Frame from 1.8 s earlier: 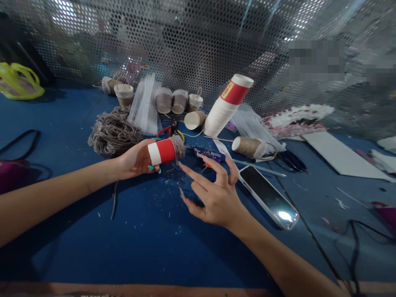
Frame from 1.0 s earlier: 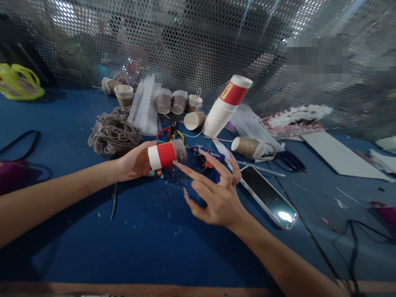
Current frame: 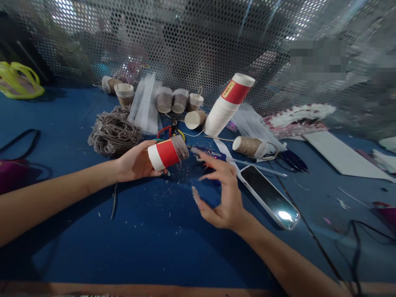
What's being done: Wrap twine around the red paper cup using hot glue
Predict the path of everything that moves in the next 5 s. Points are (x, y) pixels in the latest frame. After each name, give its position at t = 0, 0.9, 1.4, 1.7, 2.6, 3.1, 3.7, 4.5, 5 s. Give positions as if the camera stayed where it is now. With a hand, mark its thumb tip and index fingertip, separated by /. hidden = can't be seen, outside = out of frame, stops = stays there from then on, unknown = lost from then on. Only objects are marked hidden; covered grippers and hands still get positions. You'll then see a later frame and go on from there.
red paper cup partly wrapped in twine: (168, 153) (169, 159) (161, 145) (160, 144) (162, 149) (166, 156) stops
left hand: (160, 143)/(170, 150) (173, 180)/(168, 148) (170, 165)/(164, 143) (167, 162)/(164, 142) (169, 167)/(169, 151) (174, 178)/(175, 156) (174, 176)/(175, 153) (173, 176)/(173, 152) (171, 177)/(173, 158)
right hand: (198, 191)/(203, 184) (185, 199)/(192, 192) (196, 196)/(197, 189) (205, 164)/(222, 161) (202, 160)/(218, 174) (204, 168)/(213, 164) (204, 172)/(214, 171) (208, 171)/(215, 171) (210, 169)/(218, 173)

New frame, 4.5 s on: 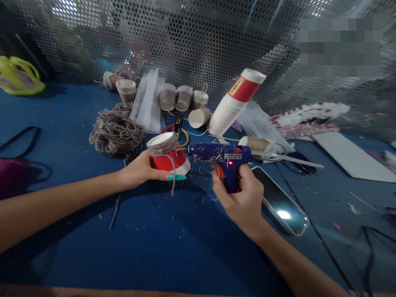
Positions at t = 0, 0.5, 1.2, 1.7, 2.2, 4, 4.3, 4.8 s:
red paper cup partly wrapped in twine: (168, 156) (167, 156) (172, 157) (176, 168) (175, 170) (174, 167) stops
blue hot glue gun: (226, 158) (227, 156) (221, 154) (218, 162) stops
left hand: (176, 178)/(177, 152) (175, 179)/(177, 159) (172, 174)/(174, 161) (169, 169)/(172, 172) (169, 168)/(177, 171) (167, 158)/(171, 169) (167, 157)/(175, 166) (169, 156)/(175, 164)
right hand: (214, 173)/(222, 173) (216, 171)/(224, 175) (211, 158)/(223, 164) (212, 188)/(220, 171) (211, 199)/(206, 196) (218, 213)/(208, 211) (214, 208)/(202, 204) (217, 210)/(207, 209)

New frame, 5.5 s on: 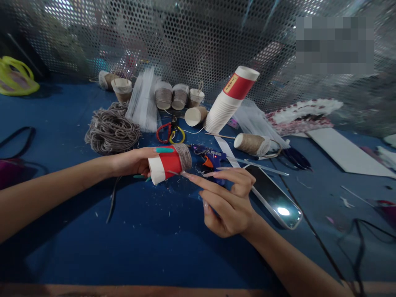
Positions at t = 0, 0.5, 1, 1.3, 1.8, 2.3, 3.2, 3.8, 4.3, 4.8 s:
red paper cup partly wrapped in twine: (170, 163) (168, 161) (166, 154) (165, 152) (164, 152) (167, 162) (169, 165) (171, 157) (164, 164) (166, 160)
left hand: (163, 151)/(175, 158) (162, 146)/(171, 156) (155, 137)/(167, 152) (154, 133)/(166, 149) (157, 135)/(166, 154) (162, 147)/(170, 160) (165, 149)/(174, 157) (162, 162)/(172, 166) (163, 181)/(176, 166) (159, 172)/(175, 158)
right hand: (210, 200)/(201, 201) (207, 202)/(199, 203) (200, 196)/(191, 191) (199, 196)/(193, 194) (194, 195)/(191, 191) (198, 200)/(195, 197) (203, 198)/(203, 195) (193, 200)/(204, 166) (194, 207)/(204, 178) (190, 204)/(190, 175)

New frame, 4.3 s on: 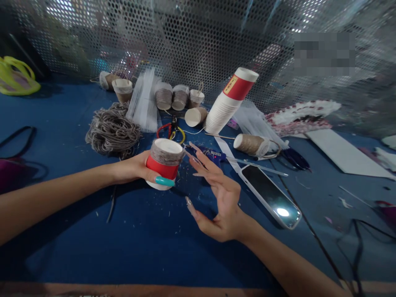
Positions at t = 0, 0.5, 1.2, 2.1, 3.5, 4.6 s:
red paper cup partly wrapped in twine: (164, 163) (166, 160) (166, 157) (164, 156) stops
blue hot glue gun: (212, 158) (212, 158) (211, 158) (220, 149) (219, 158) (220, 158)
left hand: (163, 181)/(176, 166) (159, 171)/(175, 158) (159, 175)/(176, 159) (159, 175)/(174, 155) (161, 172)/(174, 155) (163, 170)/(173, 154)
right hand: (194, 207)/(203, 178) (190, 204)/(190, 175) (207, 161)/(223, 163) (211, 156)/(222, 161) (208, 172)/(224, 166) (208, 171)/(225, 166)

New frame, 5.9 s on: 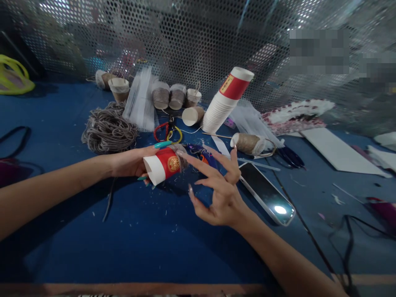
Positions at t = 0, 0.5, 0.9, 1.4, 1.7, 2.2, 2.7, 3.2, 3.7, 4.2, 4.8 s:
red paper cup partly wrapped in twine: (165, 164) (163, 158) (163, 159) (162, 156) (163, 159) (163, 158) (163, 158) (167, 156) (157, 155) stops
left hand: (159, 146)/(169, 157) (155, 142)/(165, 152) (156, 144)/(167, 153) (157, 140)/(163, 156) (157, 144)/(166, 155) (157, 141)/(165, 157) (158, 143)/(165, 158) (166, 144)/(165, 159) (121, 139)/(120, 133) (114, 126)/(121, 120) (100, 73)/(110, 72)
right hand: (194, 191)/(197, 190) (198, 198)/(204, 202) (193, 196)/(192, 190) (200, 197)/(201, 202) (191, 194)/(194, 193) (203, 197)/(202, 201) (203, 194)/(203, 199) (198, 188)/(195, 191) (197, 180)/(191, 181) (167, 144)/(170, 135) (110, 101)/(105, 97)

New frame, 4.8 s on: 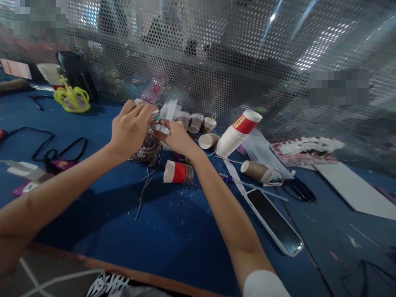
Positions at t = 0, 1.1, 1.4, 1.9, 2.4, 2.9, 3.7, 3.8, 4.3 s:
strand of grey twine: (152, 125) (168, 125) (181, 118) (192, 117) (212, 115) (183, 114) (195, 117) (196, 117) (203, 121)
left hand: (153, 116)/(155, 113) (151, 133)/(152, 136) (143, 139)/(141, 140) (144, 135)/(135, 142) (170, 148)/(182, 125) (195, 145)/(195, 142) unknown
right hand: (152, 131)/(148, 127) (179, 116)/(175, 116) (221, 97)/(216, 98) unknown

